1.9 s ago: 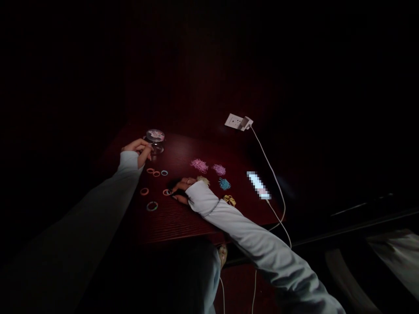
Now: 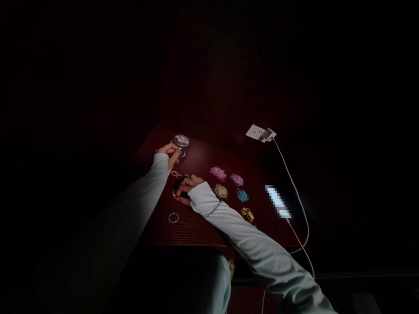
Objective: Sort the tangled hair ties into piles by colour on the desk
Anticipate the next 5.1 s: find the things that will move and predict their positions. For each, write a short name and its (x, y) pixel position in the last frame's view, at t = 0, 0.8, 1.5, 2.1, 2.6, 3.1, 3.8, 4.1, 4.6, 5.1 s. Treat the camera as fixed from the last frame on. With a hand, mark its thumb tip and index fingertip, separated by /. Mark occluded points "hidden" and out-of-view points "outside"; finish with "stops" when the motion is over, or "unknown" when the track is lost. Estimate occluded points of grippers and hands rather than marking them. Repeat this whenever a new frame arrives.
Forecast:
orange hair tie: (174, 174) (174, 174) (173, 176) (188, 201) (188, 201) (190, 209) hidden hidden hidden hidden
light blue hair tie: (190, 199) (190, 199) (190, 199) (190, 199) (190, 199) (190, 199) (190, 199) (190, 199) (194, 199) (187, 176)
left hand: (179, 150)/(177, 154) (180, 150)/(177, 154) (179, 150)/(176, 153) (178, 149)/(176, 155) (193, 171)/(186, 175) (195, 183)/(189, 180) (196, 175)/(189, 176) (187, 163)/(183, 170) stops
right hand: (174, 197)/(177, 194) (177, 178)/(180, 176) (171, 177)/(174, 175) (191, 197)/(194, 197) (196, 204)/(199, 204) (187, 210)/(190, 208) (215, 161)/(216, 157) (220, 155)/(222, 159) (195, 203)/(195, 200) (188, 177)/(188, 178)

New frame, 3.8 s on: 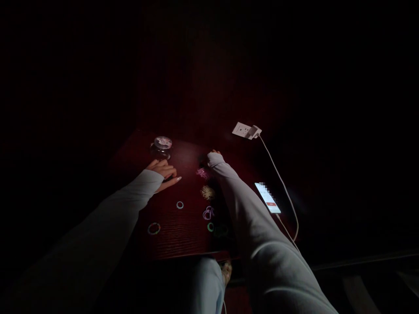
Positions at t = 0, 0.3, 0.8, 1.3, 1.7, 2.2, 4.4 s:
light blue hair tie: (180, 205) (180, 205) (179, 203) (173, 179) (182, 180) (251, 202) hidden
light blue hair tie: (169, 181) (169, 181) (169, 181) (170, 180) (181, 181) (252, 204) hidden
left hand: (180, 178)/(173, 179) (171, 165)/(166, 173) (172, 164)/(167, 175) (170, 163)/(165, 173) (171, 165)/(166, 174) (170, 167)/(164, 175) (172, 172)/(165, 179)
right hand: (202, 161)/(203, 158) (206, 155)/(209, 159) (180, 208)/(180, 205) (173, 181)/(172, 182) (184, 183)/(182, 184) (250, 205)/(250, 207) (224, 161)/(221, 163)

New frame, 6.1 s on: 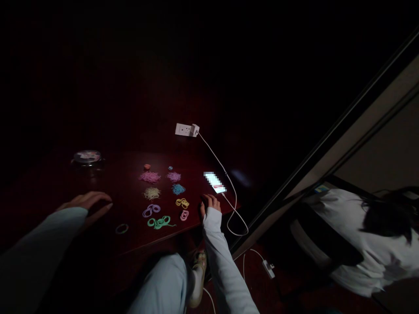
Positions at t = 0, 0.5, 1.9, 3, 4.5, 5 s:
left hand: (105, 199)/(108, 199) (159, 237)/(166, 218) (134, 243)/(138, 225) (154, 178)/(157, 169) (151, 165)/(152, 162) (151, 163)/(148, 162)
right hand: (203, 202)/(203, 194) (186, 224)/(181, 212) (179, 224)/(178, 209) unknown

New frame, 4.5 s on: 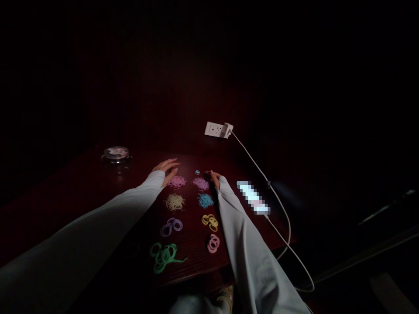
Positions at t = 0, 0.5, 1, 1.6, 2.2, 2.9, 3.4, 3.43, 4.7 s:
left hand: (176, 168)/(178, 165) (177, 165)/(174, 164) (170, 164)/(171, 161) (179, 202)/(185, 197) (182, 207)/(186, 206) (182, 206)/(182, 208) (179, 205)/(180, 207) (179, 205)/(180, 207) (170, 276)/(181, 247)
right hand: (207, 167)/(203, 174) (208, 168)/(202, 174) (206, 174)/(203, 174) (197, 198)/(197, 193) (195, 203)/(195, 199) (194, 203)/(195, 202) (202, 191)/(203, 193) (203, 190)/(203, 193) (212, 252)/(200, 242)

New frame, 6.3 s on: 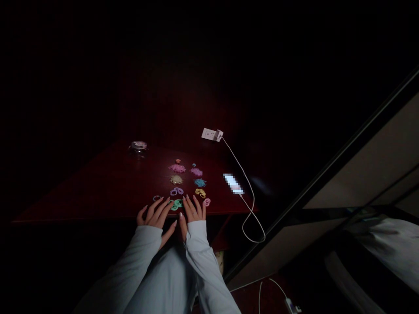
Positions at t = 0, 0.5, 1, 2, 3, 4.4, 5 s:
smartphone with lit screen: (233, 184) (233, 184) (233, 184) (224, 192) stops
left hand: (171, 218)/(175, 199) (170, 219)/(175, 201) (156, 214)/(159, 192) (164, 248)/(181, 241) (170, 166)/(170, 161) stops
right hand: (181, 214)/(181, 198) (192, 206)/(192, 193) (231, 189)/(243, 185) (222, 200)/(232, 194) (233, 177)/(231, 178) (233, 180)/(230, 181) (231, 181)/(229, 182)

